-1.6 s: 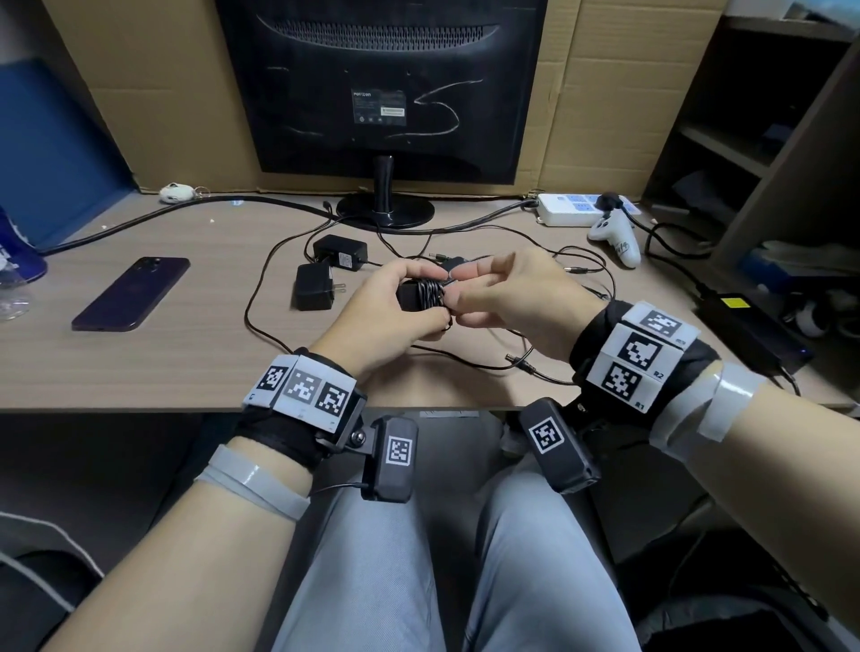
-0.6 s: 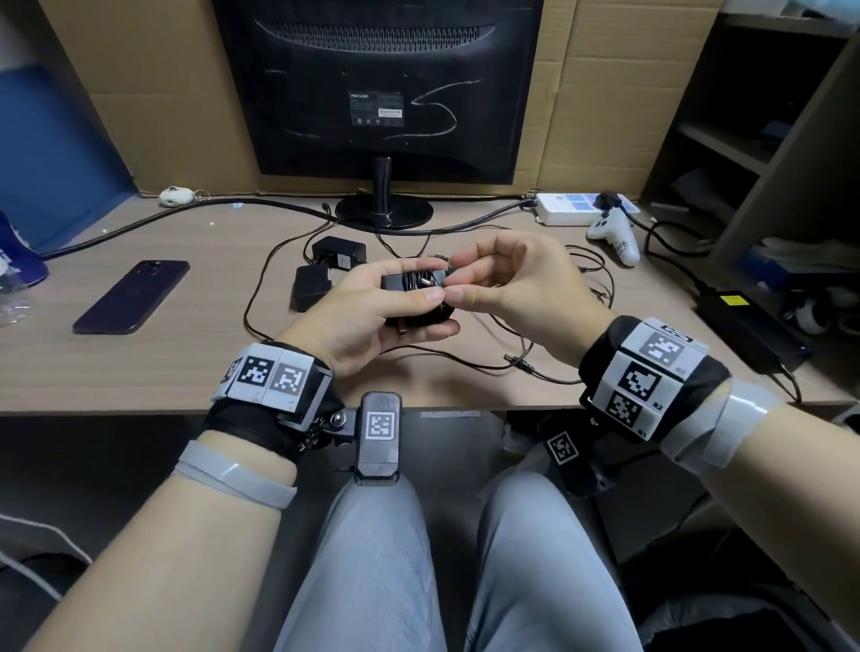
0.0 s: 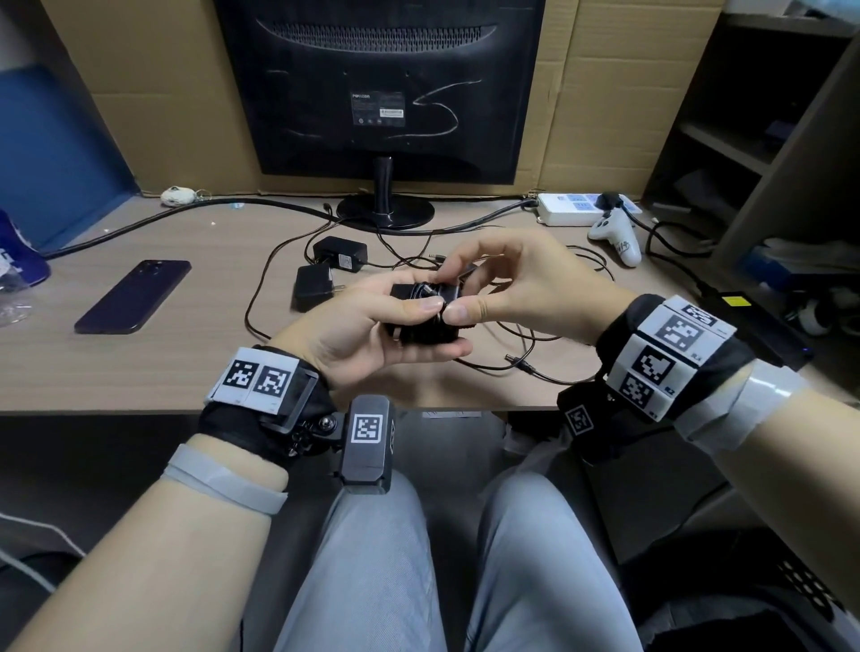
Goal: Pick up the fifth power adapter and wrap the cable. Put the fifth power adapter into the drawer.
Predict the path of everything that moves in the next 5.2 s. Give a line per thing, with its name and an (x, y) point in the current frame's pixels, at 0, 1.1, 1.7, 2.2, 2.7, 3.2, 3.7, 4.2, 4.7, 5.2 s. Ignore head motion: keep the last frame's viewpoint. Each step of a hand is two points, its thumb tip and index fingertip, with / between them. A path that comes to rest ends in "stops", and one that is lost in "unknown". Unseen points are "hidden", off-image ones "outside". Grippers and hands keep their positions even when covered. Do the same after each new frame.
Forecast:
small black power adapter with cable: (425, 311) (443, 314) (443, 317) (444, 307) (468, 342) (574, 335) (818, 434) outside outside outside
left hand: (441, 309)/(454, 288) (468, 350)/(455, 301) (472, 353)/(451, 312) (475, 333)/(452, 306) (493, 346)/(480, 326) (548, 324)/(578, 323) (773, 417)/(808, 434) outside outside outside/(851, 502)
right hand: (448, 315)/(447, 279) (459, 293)/(463, 295) (454, 321)/(463, 321) (451, 298)/(452, 289) (473, 307)/(472, 300) (564, 360)/(546, 308) (797, 464)/(771, 404) outside outside outside

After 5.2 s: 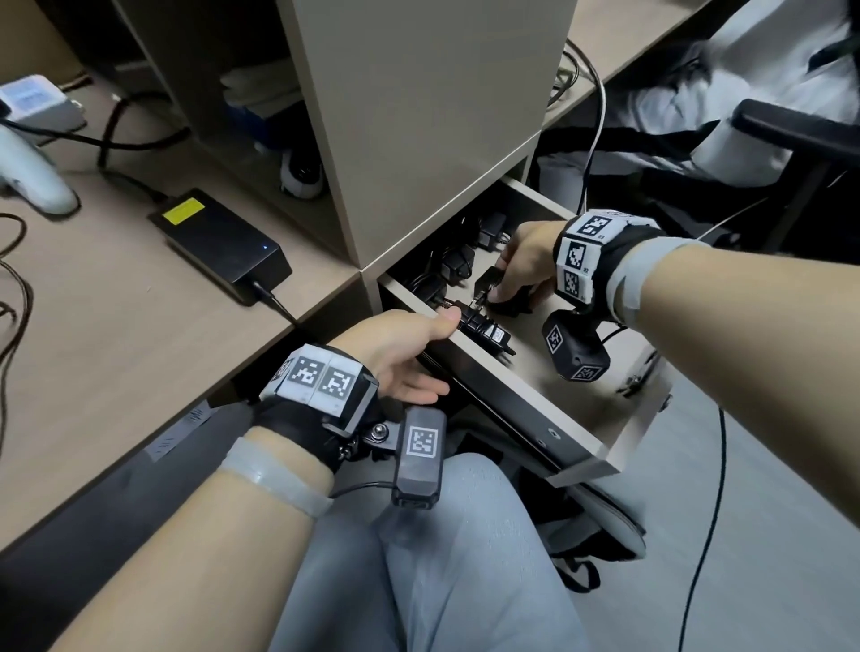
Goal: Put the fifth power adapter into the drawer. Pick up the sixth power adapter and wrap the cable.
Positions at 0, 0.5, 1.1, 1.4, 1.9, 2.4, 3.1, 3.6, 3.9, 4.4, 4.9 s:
left hand: (462, 312)/(442, 337) (422, 310)/(420, 342) outside outside outside unknown
right hand: (487, 312)/(504, 289) (494, 254)/(508, 267) outside outside outside unknown

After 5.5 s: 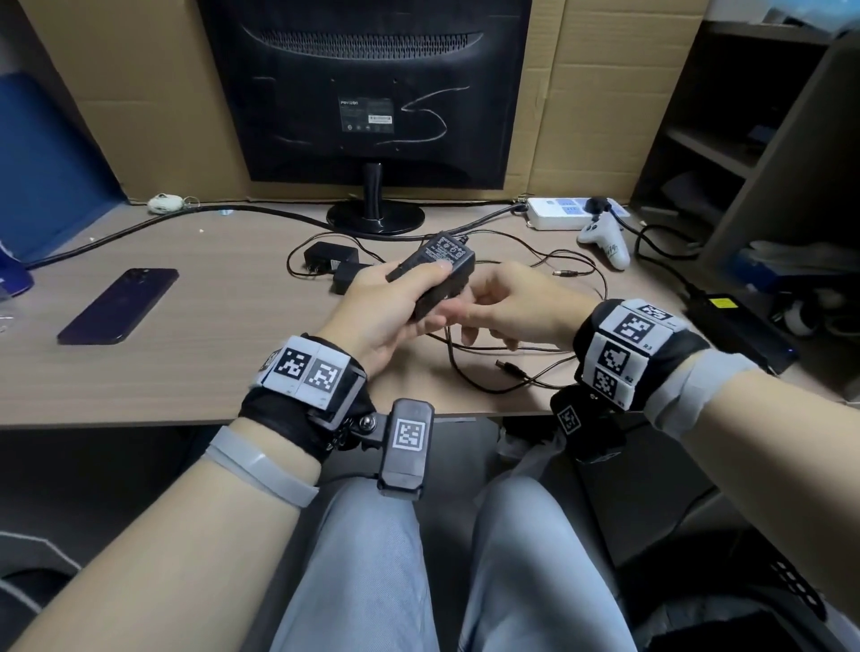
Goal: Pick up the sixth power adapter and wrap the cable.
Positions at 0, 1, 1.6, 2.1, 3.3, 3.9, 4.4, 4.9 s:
black power adapter with printed label: (433, 273) (458, 274) (417, 221) (412, 223) (465, 237) (432, 222) (445, 226) (453, 247)
left hand: (443, 266)/(447, 274) (462, 266)/(457, 230) (426, 191)/(421, 212) (425, 186)/(430, 219) (467, 240)/(468, 206) (443, 205)/(433, 207) (468, 248)/(455, 208) (450, 261)/(475, 212)
right hand: (442, 310)/(456, 328) (459, 231)/(465, 249) (419, 250)/(457, 269) (435, 231)/(457, 252) (462, 191)/(473, 223) (452, 231)/(466, 242) (458, 233)/(480, 217) (465, 214)/(483, 225)

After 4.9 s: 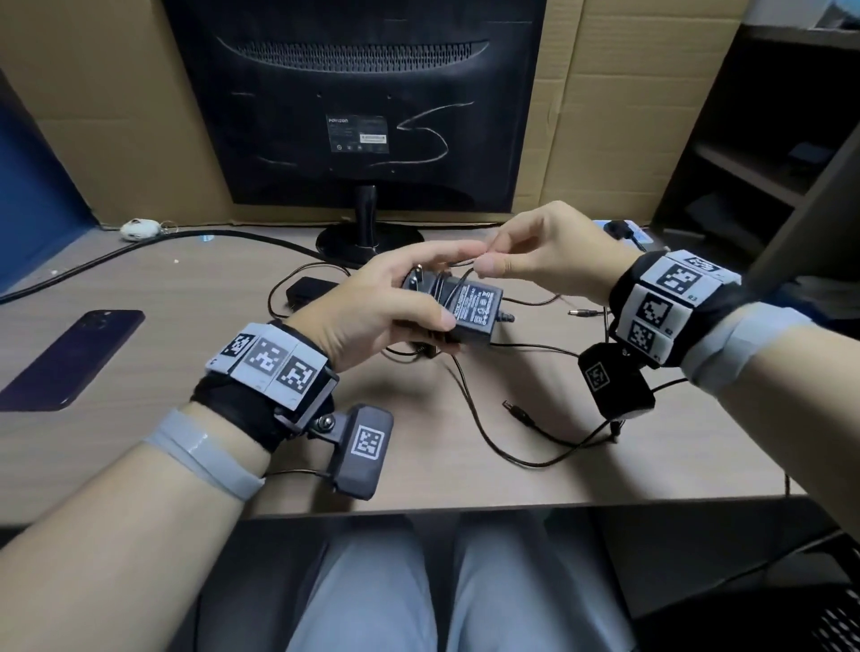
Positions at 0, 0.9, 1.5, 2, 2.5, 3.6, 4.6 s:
black power adapter with printed label: (454, 302) (448, 293) (464, 269) (437, 273) (435, 290) (435, 301) (438, 305)
left hand: (450, 326)/(480, 261) (469, 312)/(459, 265) (470, 270)/(472, 249) (447, 265)/(429, 245) (456, 318)/(437, 259) (445, 302)/(455, 277) (434, 276)/(443, 271)
right hand: (469, 263)/(490, 272) (456, 259)/(478, 265) (480, 279)/(471, 283) (461, 306)/(475, 310) (462, 271)/(460, 280) (469, 294)/(467, 282) (446, 296)/(458, 278)

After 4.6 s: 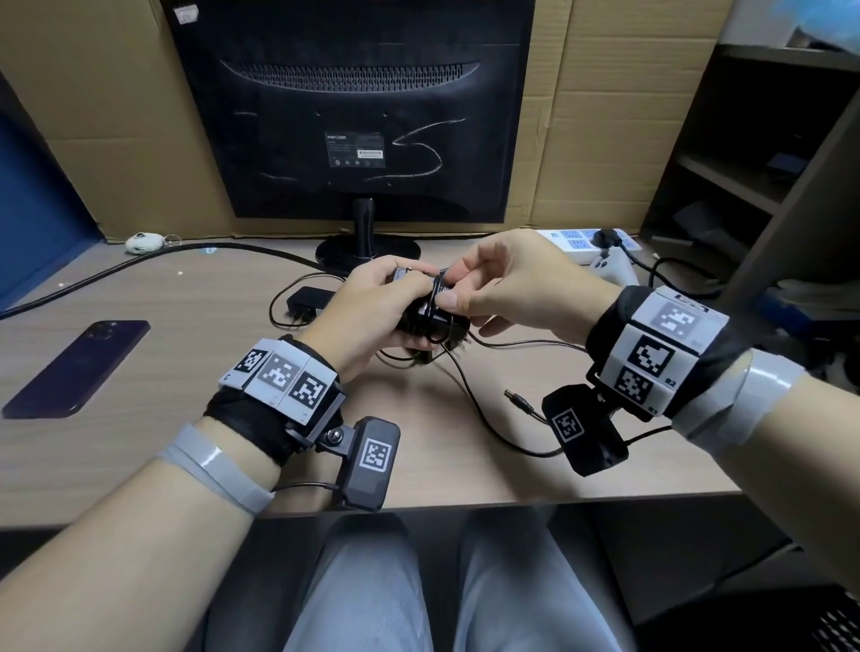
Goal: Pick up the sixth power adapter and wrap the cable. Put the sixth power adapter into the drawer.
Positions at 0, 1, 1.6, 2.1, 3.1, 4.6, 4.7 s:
black power adapter with printed label: (433, 311) (456, 319) (503, 335) (594, 335) outside outside outside
left hand: (428, 283)/(437, 278) (467, 318)/(452, 295) (534, 294)/(500, 300) (591, 300)/(570, 286) outside outside outside
right hand: (440, 301)/(451, 285) (447, 294)/(460, 305) (497, 277)/(503, 285) (591, 275)/(590, 282) outside outside outside

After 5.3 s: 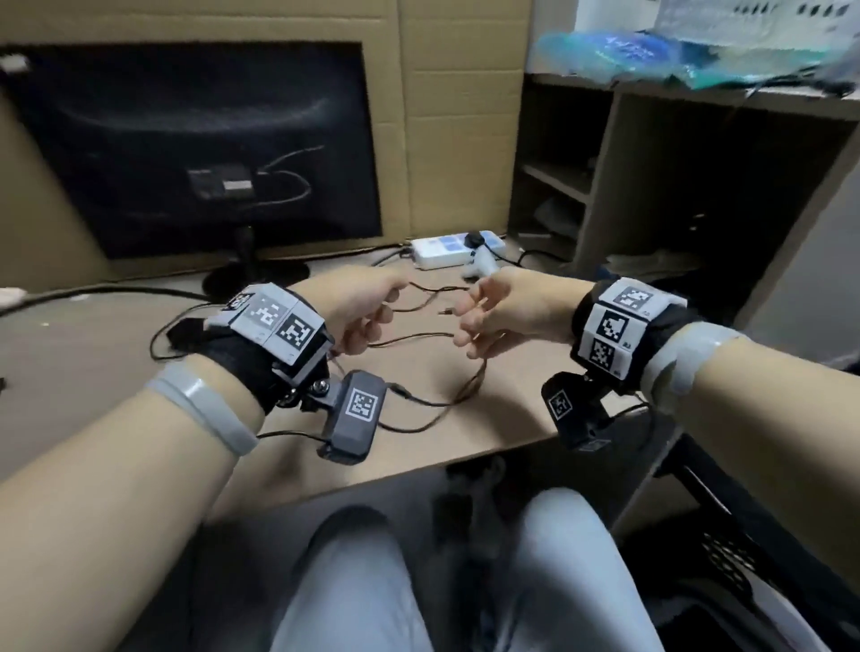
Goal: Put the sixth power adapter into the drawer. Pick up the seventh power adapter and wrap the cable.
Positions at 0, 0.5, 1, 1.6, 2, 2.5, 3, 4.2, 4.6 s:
plain black power adapter with cable: (322, 342) (322, 342) (341, 336) (344, 283) (310, 241) (284, 269) (327, 256) (348, 280) (350, 253)
left hand: (404, 282)/(393, 296) (211, 341)/(215, 343) (269, 340)/(284, 334) (330, 268)/(351, 285) (300, 241)/(311, 248) (293, 265)/(263, 243) (312, 243)/(325, 243) (349, 271)/(336, 261) (337, 240)/(333, 209)
right hand: (465, 326)/(461, 318) (312, 334)/(301, 312) (343, 357)/(349, 339) (348, 293)/(316, 268) (321, 279)/(334, 332) (394, 272)/(407, 269) (338, 262)/(332, 290) (326, 242)/(342, 239) (344, 225)/(338, 234)

